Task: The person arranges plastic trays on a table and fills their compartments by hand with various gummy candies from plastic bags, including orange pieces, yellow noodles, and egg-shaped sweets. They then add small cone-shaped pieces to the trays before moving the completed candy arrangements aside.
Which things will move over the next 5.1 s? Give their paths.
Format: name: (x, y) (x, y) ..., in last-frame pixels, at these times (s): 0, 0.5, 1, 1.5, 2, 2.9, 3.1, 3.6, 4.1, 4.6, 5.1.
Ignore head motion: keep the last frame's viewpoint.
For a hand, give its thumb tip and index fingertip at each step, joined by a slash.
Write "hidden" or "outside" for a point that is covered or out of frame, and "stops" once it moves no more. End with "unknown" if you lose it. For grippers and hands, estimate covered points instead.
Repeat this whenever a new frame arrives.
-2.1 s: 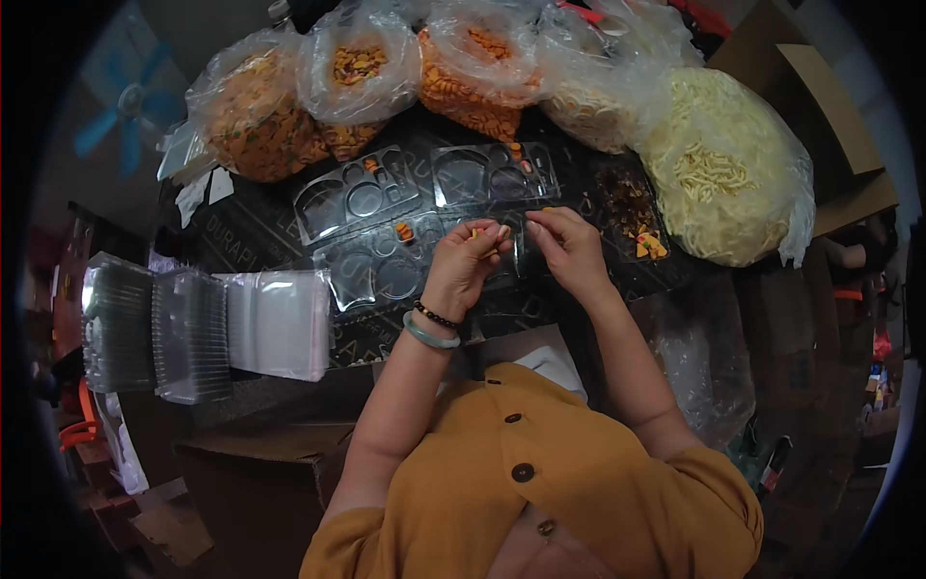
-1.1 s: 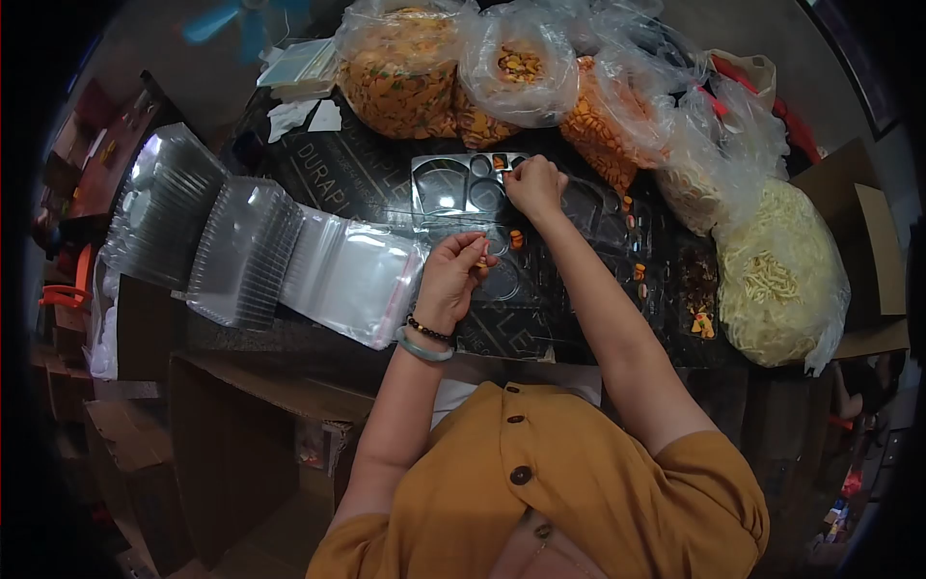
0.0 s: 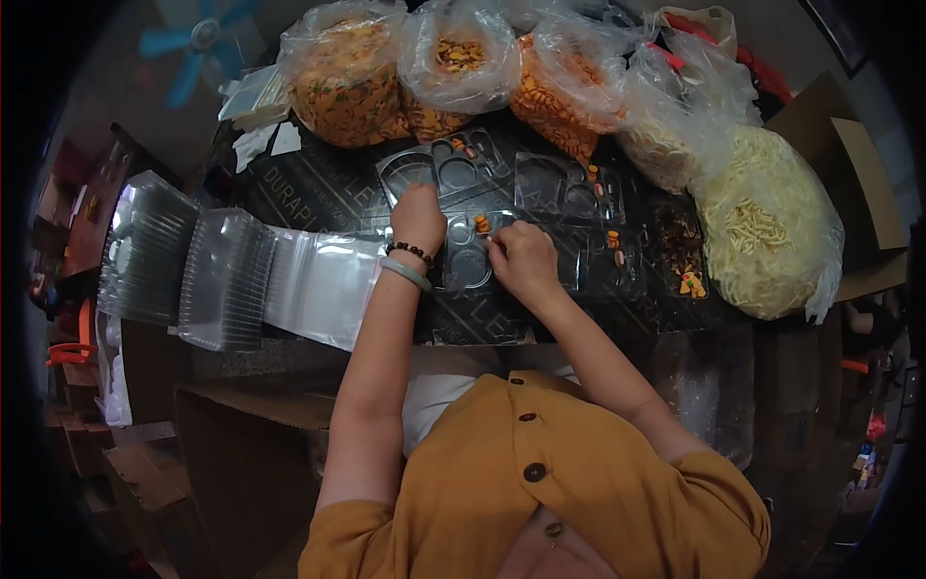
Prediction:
handful of pizza slice gummies: hidden hidden hidden hidden hidden outside (536, 160) (573, 226) (559, 191) stops
left hand: (428, 200)/(431, 195) (417, 213)/(426, 202) (442, 94)/(442, 90) outside (360, 23)/(360, 12) outside (529, 147)/(537, 148) (581, 217)/(578, 214) (574, 191)/(572, 186) (583, 199)/(573, 193) (573, 196)/(573, 193)
right hand: (491, 240)/(499, 241) (507, 269)/(517, 233) (552, 274)/(560, 244) (577, 285)/(584, 262) (577, 273)/(582, 257) (593, 270)/(597, 256) (612, 254)/(615, 237) (600, 228)/(601, 225) (580, 192)/(577, 190) (592, 185)/(592, 186) (594, 196)/(594, 193)

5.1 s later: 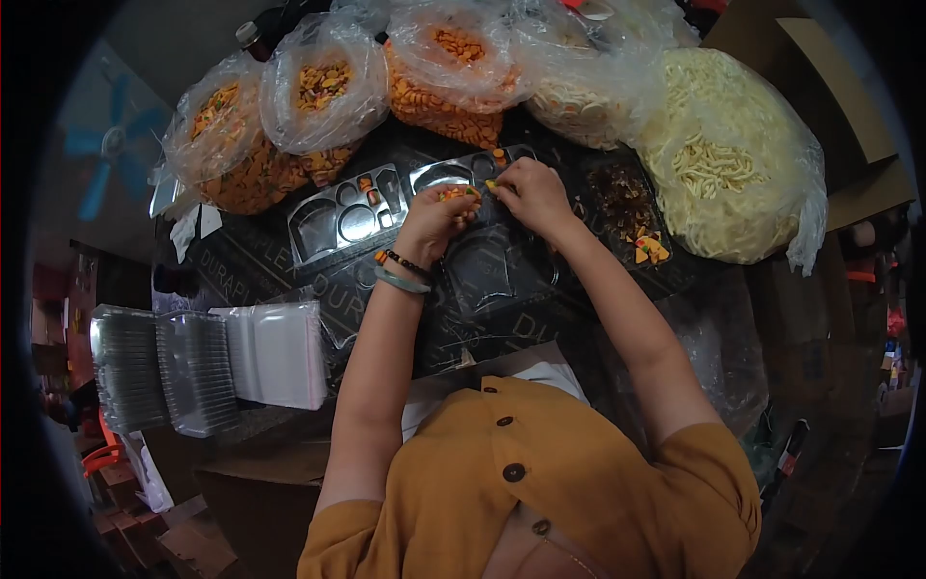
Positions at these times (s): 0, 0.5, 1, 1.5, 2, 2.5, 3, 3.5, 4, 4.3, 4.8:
right hand: (502, 187)/(502, 183) (490, 181)/(490, 180) (505, 195)/(509, 188) (488, 188)/(483, 179) (511, 194)/(509, 187) (486, 201)/(483, 194) (486, 198)/(486, 185) (509, 198)/(514, 189) (500, 202)/(503, 196) (487, 195)/(488, 189) (498, 185)/(500, 177)

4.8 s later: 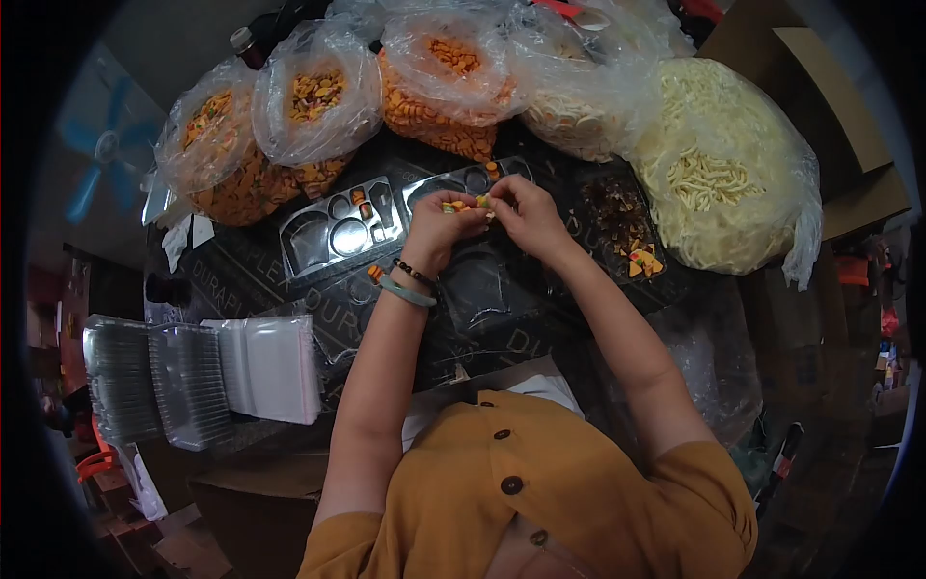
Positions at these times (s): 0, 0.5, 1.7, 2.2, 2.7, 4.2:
handful of pizza slice gummies: (459, 206) (459, 204) (450, 219) (462, 277) (483, 283) (516, 271)
left hand: (480, 211)/(477, 201) (477, 211)/(464, 204) (445, 200)/(454, 199) (451, 250)/(478, 249) (502, 275)/(503, 261) (522, 277)/(524, 272)
right hand: (492, 200)/(494, 192) (499, 225)/(496, 216) (527, 220)/(524, 205) (501, 252)/(498, 243) (536, 267)/(537, 265) (543, 275)/(539, 269)

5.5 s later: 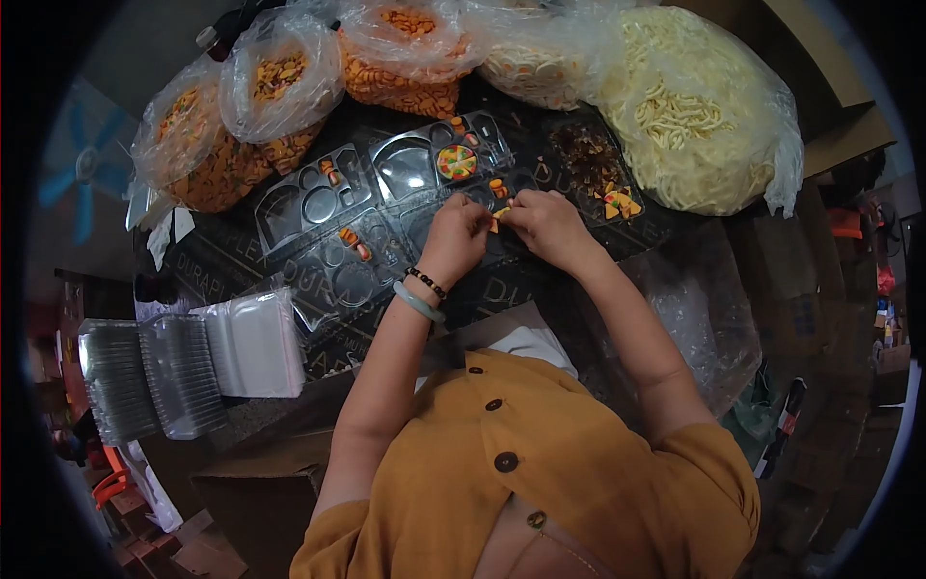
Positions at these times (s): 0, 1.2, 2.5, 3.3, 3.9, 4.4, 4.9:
handful of pizza slice gummies: (492, 220) (490, 220) (454, 229) (485, 229) (471, 229) (486, 229) (484, 230)
left hand: (484, 225)/(487, 220) (483, 225)/(480, 212) (466, 219)/(469, 216) (479, 227)/(474, 225) (475, 233)/(473, 206) (480, 233)/(477, 223) (487, 242)/(480, 230)
right hand: (511, 226)/(510, 220) (510, 230)/(499, 215) (491, 235)/(490, 225) (507, 230)/(507, 223) (503, 235)/(498, 224) (512, 223)/(510, 213) (516, 233)/(517, 226)

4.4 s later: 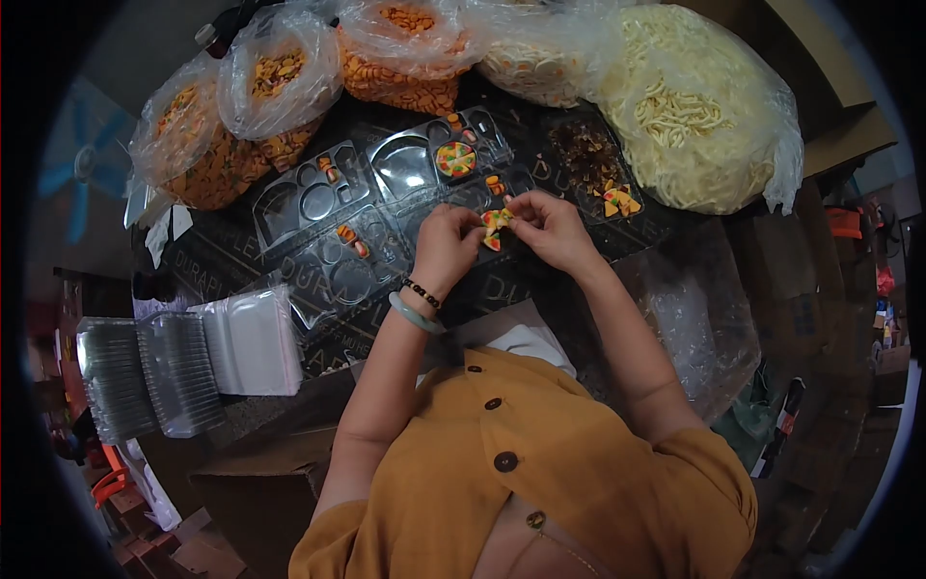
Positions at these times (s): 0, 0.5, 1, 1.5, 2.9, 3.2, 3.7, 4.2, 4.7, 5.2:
handful of pizza slice gummies: (485, 226) (482, 228) (461, 229) (492, 216) (495, 228) stops
handful of pizza slice gummies: hidden hidden hidden hidden hidden hidden hidden hidden (137, 91) (328, 245)
left hand: (478, 230)/(475, 220) (485, 239)/(478, 227) (459, 192)/(470, 199) (465, 194)/(496, 195) (483, 251)/(481, 229) (454, 229)/(444, 203) (216, 47)/(215, 37) (187, 107)/(185, 97) (127, 90)/(133, 91) (313, 231)/(316, 229)
right hand: (511, 220)/(508, 210) (515, 230)/(515, 224) (499, 239)/(502, 231) (505, 220)/(503, 210) (511, 250)/(513, 228) (508, 242)/(508, 222) (509, 248)/(509, 227) (507, 248)/(505, 234) (510, 245)/(508, 235) (414, 244)/(406, 225)

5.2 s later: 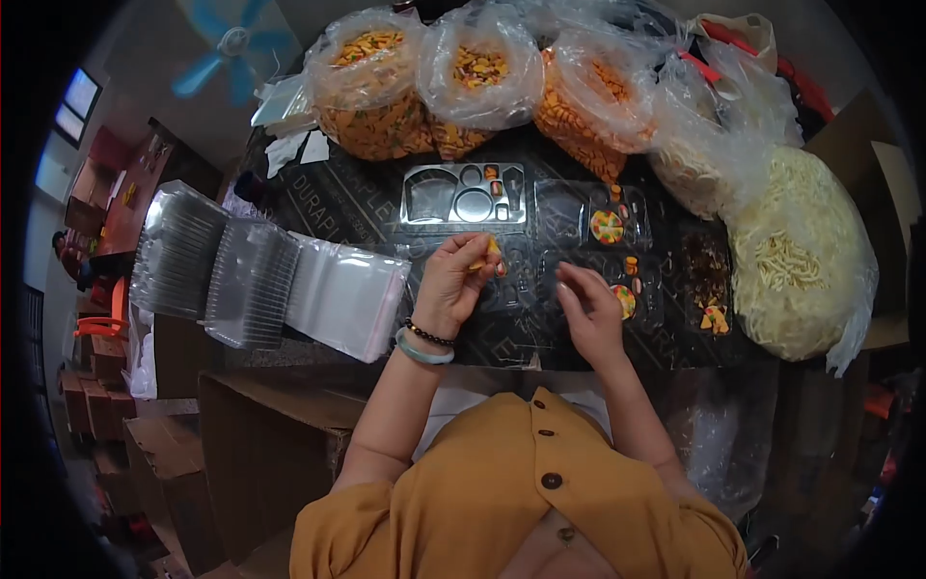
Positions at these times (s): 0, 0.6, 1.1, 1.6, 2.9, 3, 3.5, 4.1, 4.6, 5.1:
handful of pizza slice gummies: (488, 253) (471, 295) (445, 291) (437, 292) (453, 279) (458, 278) (440, 279) (483, 292) (523, 304) (461, 303)
left hand: (481, 235)/(483, 234) (463, 282)/(467, 282) (446, 287)/(450, 276) (459, 290)/(460, 279) (442, 262)/(450, 260) (444, 266)/(455, 261) (429, 268)/(439, 264) (457, 276)/(463, 269) (528, 296)/(533, 288) (469, 295)/(474, 286)
right hand: (562, 289)/(561, 270) (486, 288)/(483, 278) (473, 286)/(480, 285) (484, 284)/(487, 280) (484, 282)/(485, 272) (476, 283)/(476, 269) (472, 289)/(474, 281) (577, 305)/(579, 301) (755, 388)/(763, 379) (495, 303)/(492, 295)

